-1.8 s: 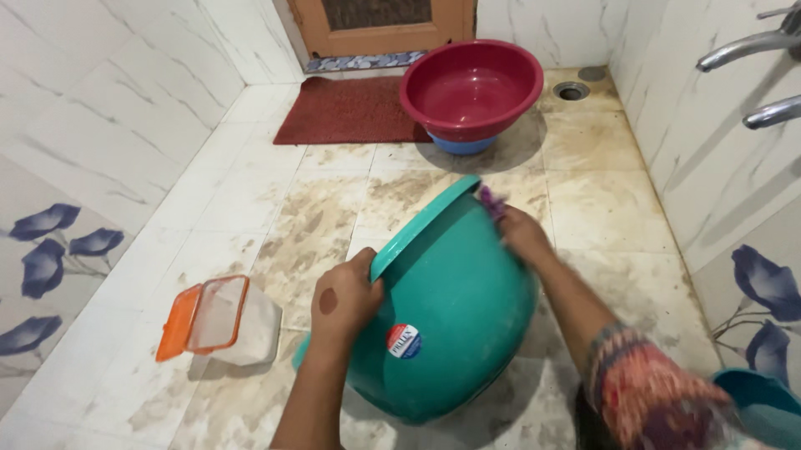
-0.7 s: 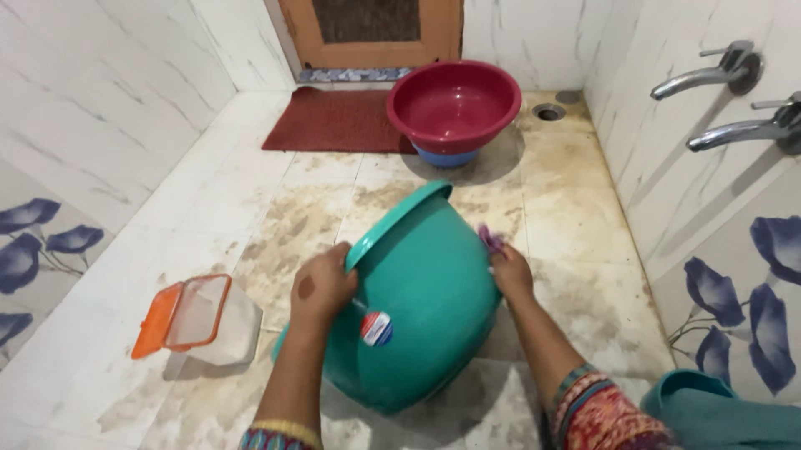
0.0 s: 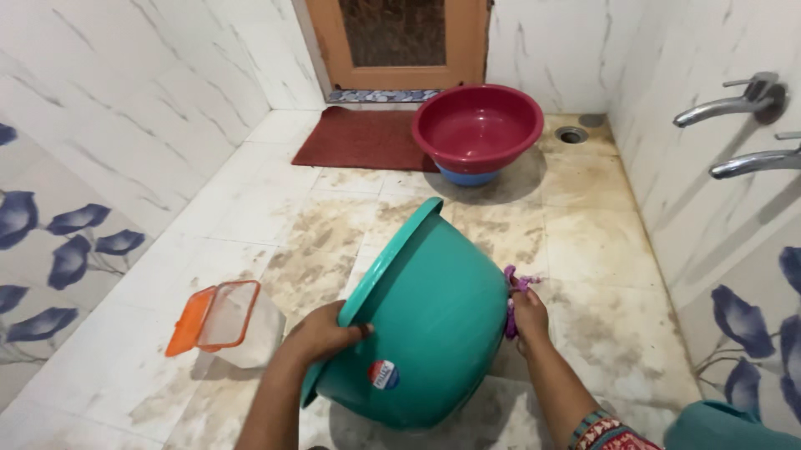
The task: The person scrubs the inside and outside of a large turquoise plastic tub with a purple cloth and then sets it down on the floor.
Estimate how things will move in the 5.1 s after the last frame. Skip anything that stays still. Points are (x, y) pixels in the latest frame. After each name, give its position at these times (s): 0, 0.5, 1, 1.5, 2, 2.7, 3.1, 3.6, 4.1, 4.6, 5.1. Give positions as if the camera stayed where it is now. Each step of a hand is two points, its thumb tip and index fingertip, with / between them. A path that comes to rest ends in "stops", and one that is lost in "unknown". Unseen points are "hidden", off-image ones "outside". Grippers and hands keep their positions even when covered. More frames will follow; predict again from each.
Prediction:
large turquoise plastic tub: (413, 319) (457, 290) (431, 310) (421, 299) (420, 309) (430, 316) (431, 301) (449, 289) (454, 315) (451, 287) (429, 299)
purple cloth: (514, 295) (551, 265) (497, 245) (457, 247) (460, 247) (478, 233) (468, 260) (413, 284) (485, 223) (519, 262) (442, 271)
left hand: (365, 321)/(355, 308) (391, 331)/(405, 298) (401, 275)/(390, 257) (397, 271)/(388, 257) (397, 270)/(391, 252) (415, 282)/(407, 260) (393, 295)/(386, 277) (423, 283)/(407, 258) (431, 320)/(417, 302) (395, 395)/(390, 379) (420, 306)/(407, 288)
right hand: (515, 288)/(508, 284) (546, 268)/(543, 267) (504, 261)/(496, 263) (464, 277)/(454, 266) (460, 273)/(456, 260) (481, 245)/(478, 234) (471, 289)/(472, 270) (419, 328)/(421, 307) (481, 235)/(482, 225) (517, 261)/(513, 251) (449, 303)/(446, 286)

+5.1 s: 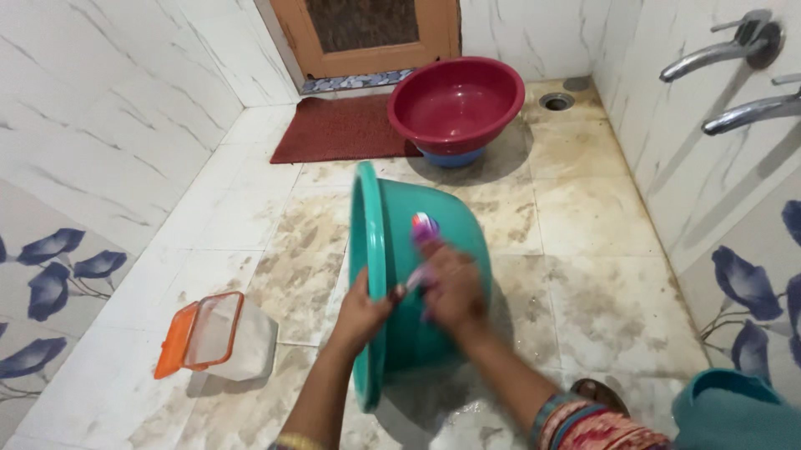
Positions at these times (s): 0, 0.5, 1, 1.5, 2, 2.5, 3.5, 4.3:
large turquoise plastic tub: (416, 278) (411, 280) (429, 253) (440, 239) (448, 242) stops
purple cloth: (424, 247) (388, 239) (527, 283) (590, 287) (445, 259) (352, 313) stops
clear plastic container with orange lid: (229, 337) (229, 337) (229, 337) (229, 337) (229, 337) (228, 326) (199, 319) (205, 323)
left hand: (404, 287)/(390, 269) (400, 316)/(390, 291) (428, 373)/(436, 341) (456, 328)/(469, 315) (391, 354)/(399, 322) (168, 370)/(166, 381) (244, 339)/(234, 320) (243, 338)/(242, 327)
right hand: (435, 281)/(429, 263) (406, 274)/(396, 249) (528, 259)/(517, 262) (611, 276)/(604, 275) (447, 250)/(447, 236) (355, 314)/(346, 292) (361, 315)/(351, 297) (361, 316)/(354, 296)

